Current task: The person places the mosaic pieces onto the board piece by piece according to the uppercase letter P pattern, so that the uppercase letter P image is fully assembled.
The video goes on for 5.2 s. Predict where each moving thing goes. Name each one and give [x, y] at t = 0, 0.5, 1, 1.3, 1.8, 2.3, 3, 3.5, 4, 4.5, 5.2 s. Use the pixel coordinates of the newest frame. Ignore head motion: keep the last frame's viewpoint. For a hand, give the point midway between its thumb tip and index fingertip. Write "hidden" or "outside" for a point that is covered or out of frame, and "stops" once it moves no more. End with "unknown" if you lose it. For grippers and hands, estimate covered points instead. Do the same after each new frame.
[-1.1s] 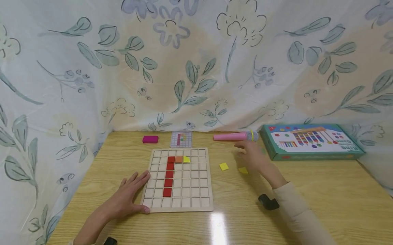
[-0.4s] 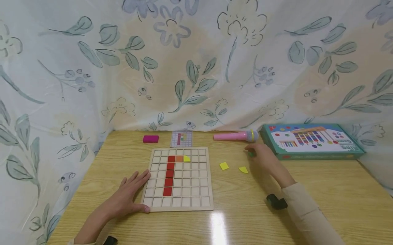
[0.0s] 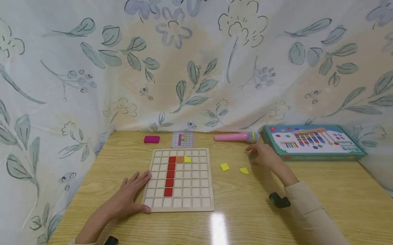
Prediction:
green square tile: [252, 155] [245, 160] [222, 159] [204, 163] [182, 170] [178, 173] stops
yellow quarter-circle tile: [244, 170] [244, 170] [244, 170] [244, 170] [244, 170] [244, 170] [244, 170] [245, 170] [245, 169] [245, 169] [224, 165]
right hand: [250, 157] [244, 155] [222, 155] [204, 160] [181, 167] [177, 172] [197, 165] [236, 164] [245, 168] [245, 169] [224, 165]

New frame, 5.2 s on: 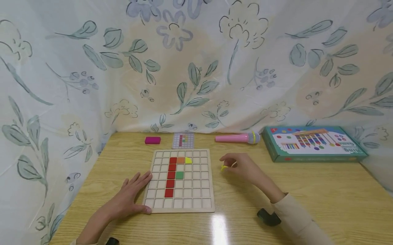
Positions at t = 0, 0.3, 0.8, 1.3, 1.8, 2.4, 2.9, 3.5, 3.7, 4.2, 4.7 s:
yellow quarter-circle tile: [225, 167] [211, 169] [192, 173] [187, 175] stops
yellow square tile: [226, 167] [226, 167] [226, 167] [226, 167] [226, 167] [224, 167] [227, 168] [200, 166] [191, 166] [188, 168] [188, 168]
right hand: [224, 167] [210, 166] [190, 170] [184, 172] [187, 169] [224, 166] [225, 167] [196, 162] [189, 162] [185, 165] [185, 165]

